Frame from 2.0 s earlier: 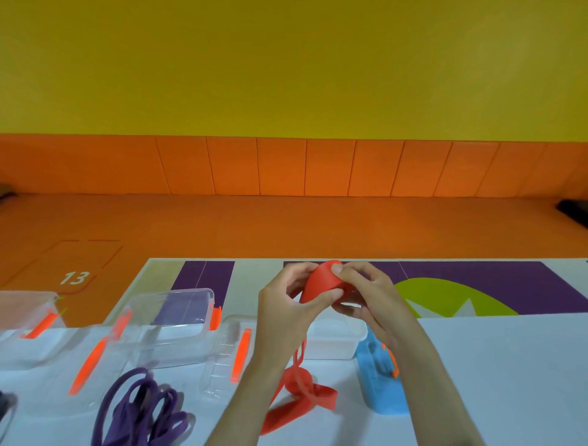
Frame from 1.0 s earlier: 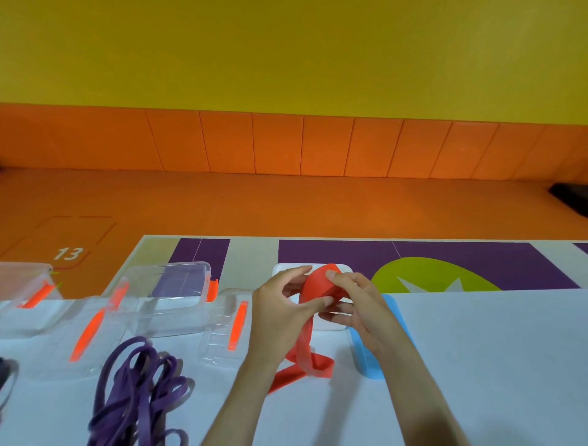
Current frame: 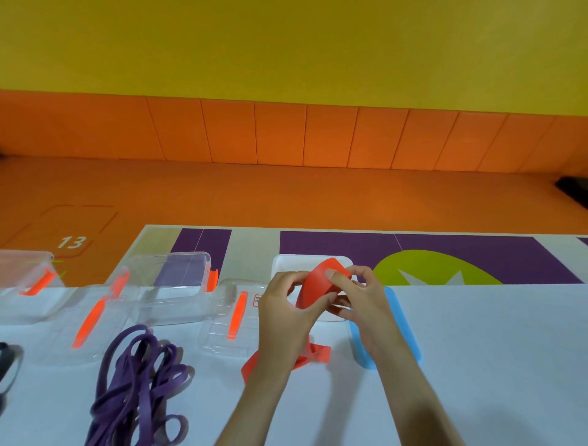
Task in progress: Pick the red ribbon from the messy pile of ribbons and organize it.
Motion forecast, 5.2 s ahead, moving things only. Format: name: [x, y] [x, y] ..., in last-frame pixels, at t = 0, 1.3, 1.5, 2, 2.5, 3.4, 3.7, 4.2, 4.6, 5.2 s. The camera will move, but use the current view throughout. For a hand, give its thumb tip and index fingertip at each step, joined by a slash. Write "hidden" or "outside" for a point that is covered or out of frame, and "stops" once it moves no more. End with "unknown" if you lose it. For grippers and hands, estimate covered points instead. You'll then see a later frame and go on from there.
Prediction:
red ribbon: [319, 283] [305, 213] [310, 232] [310, 299] [315, 298] [351, 284] [351, 280] [317, 271] [296, 290] [322, 283]
left hand: [336, 291]/[314, 271] [326, 212]/[309, 189] [330, 238]/[314, 212] [321, 304]/[313, 285] [330, 304]/[316, 281] [357, 297]/[345, 276] [362, 288]/[348, 269] [317, 280]/[307, 265] [301, 298]/[289, 283] [331, 292]/[317, 277]
right hand: [327, 274]/[339, 270] [314, 197]/[327, 205] [323, 220]/[334, 227] [314, 296]/[321, 293] [328, 290]/[327, 297] [354, 286]/[362, 277] [354, 277]/[359, 272] [312, 279]/[325, 269] [304, 286]/[304, 299] [329, 285]/[339, 279]

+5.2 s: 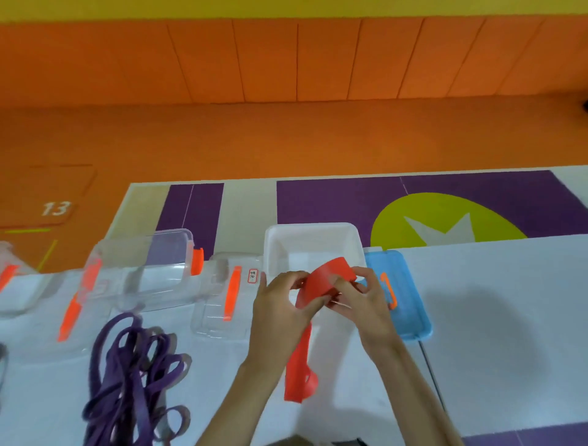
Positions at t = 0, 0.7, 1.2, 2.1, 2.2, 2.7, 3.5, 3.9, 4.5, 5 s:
red ribbon: [322, 280] [342, 279] [344, 274] [340, 279] [341, 280] [352, 276] [359, 278] [352, 276] [350, 285] [351, 286]
left hand: [332, 296]/[314, 276] [352, 300]/[336, 276] [350, 291]/[337, 265] [351, 297]/[332, 278] [348, 295]/[332, 278] [356, 292]/[345, 267] [369, 302]/[350, 276] [357, 296]/[341, 271] [363, 302]/[343, 278] [363, 305]/[341, 276]
right hand: [330, 281]/[343, 270] [349, 274]/[357, 267] [343, 274]/[359, 257] [345, 278]/[355, 266] [336, 289]/[357, 262] [352, 283]/[359, 269] [360, 279]/[380, 265] [350, 283]/[369, 259] [361, 280]/[363, 276] [359, 280]/[358, 277]

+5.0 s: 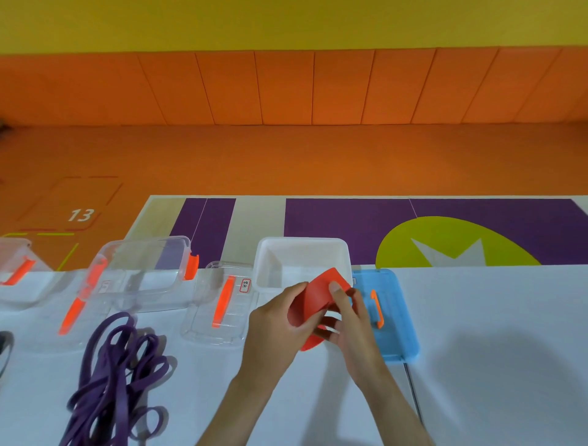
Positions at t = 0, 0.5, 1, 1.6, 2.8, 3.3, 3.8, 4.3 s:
red ribbon: [318, 293] [311, 296] [295, 296] [253, 301] [264, 282] [301, 257] [302, 270] [302, 275]
left hand: [326, 311]/[309, 282] [317, 311]/[304, 288] [305, 313]/[287, 279] [255, 318]/[244, 281] [253, 266]/[243, 265] [307, 275]/[291, 247] [294, 281]/[294, 257] [287, 282]/[292, 264]
right hand: [326, 287]/[329, 286] [307, 302]/[331, 279] [302, 289]/[313, 283] [280, 288]/[287, 293] [277, 268]/[284, 261] [316, 256]/[319, 256] [314, 271]/[315, 278] [311, 283]/[308, 287]

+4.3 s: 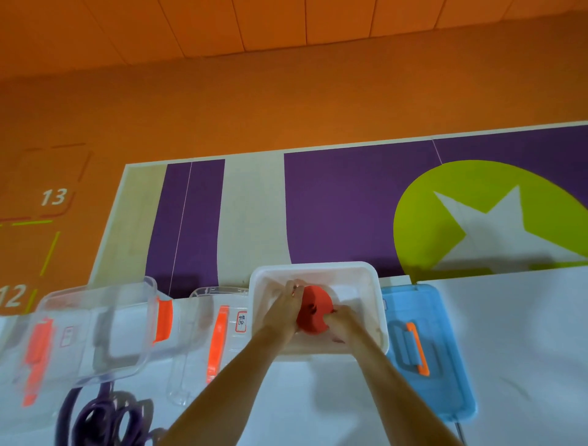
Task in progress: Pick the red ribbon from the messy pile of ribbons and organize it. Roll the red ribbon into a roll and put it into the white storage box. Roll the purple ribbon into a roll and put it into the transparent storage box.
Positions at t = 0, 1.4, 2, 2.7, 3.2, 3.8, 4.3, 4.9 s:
red ribbon: [314, 309] [295, 317] stops
purple ribbon: [103, 420] [103, 420] outside [128, 444] [131, 445] outside outside outside
left hand: [295, 319]/[300, 289] outside outside outside outside outside outside outside
right hand: [327, 319]/[323, 322] outside outside outside outside outside outside outside

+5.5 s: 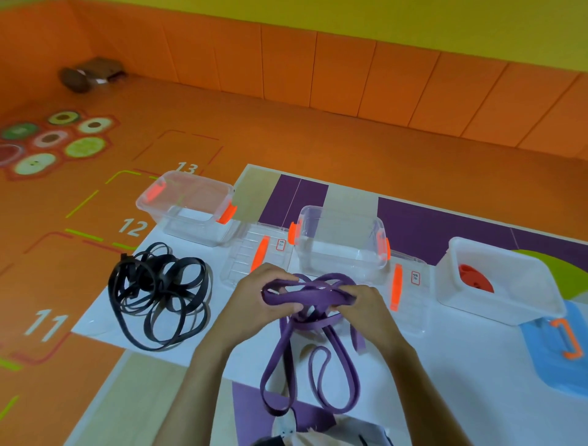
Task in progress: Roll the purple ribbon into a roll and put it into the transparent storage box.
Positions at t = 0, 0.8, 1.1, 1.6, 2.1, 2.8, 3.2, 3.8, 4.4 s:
purple ribbon: [311, 313] [314, 317] [320, 320] [321, 301] [320, 272] [308, 285] [314, 300] stops
left hand: [300, 307]/[297, 282] [319, 279]/[320, 264] [335, 288]/[340, 289] [326, 232]/[319, 253] [362, 120]/[350, 155] [326, 222]/[328, 218] [341, 243]/[340, 222] [306, 236]/[306, 229] [312, 240]/[309, 238]
right hand: [333, 308]/[325, 296] [312, 264]/[312, 259] [335, 240]/[336, 237] [409, 196]/[416, 188] [424, 156]/[427, 147] [402, 170]/[406, 160] [350, 221]/[354, 218] [322, 241]/[319, 241] [319, 252]/[323, 235]

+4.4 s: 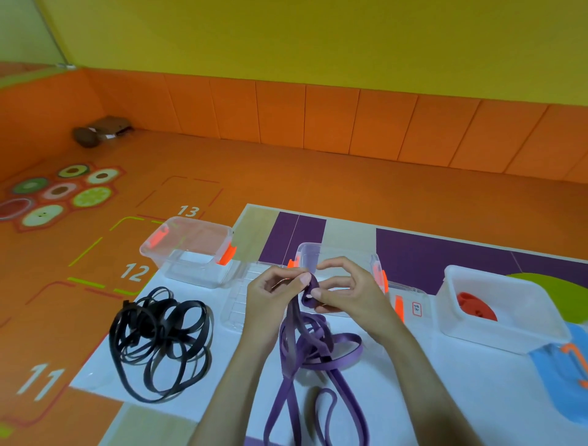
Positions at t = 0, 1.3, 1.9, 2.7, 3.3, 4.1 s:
purple ribbon: [307, 338] [306, 348] [312, 348] [314, 344] [317, 345] [309, 326]
left hand: [306, 278]/[304, 276] [316, 292]/[317, 285] [315, 287]/[313, 285] [310, 286]/[309, 272] [318, 292]/[320, 291] [320, 272]/[315, 264]
right hand: [313, 289]/[316, 272] [324, 293]/[335, 294] [328, 285]/[333, 286] [333, 291]/[333, 281] [325, 300]/[326, 288] [329, 275]/[328, 266]

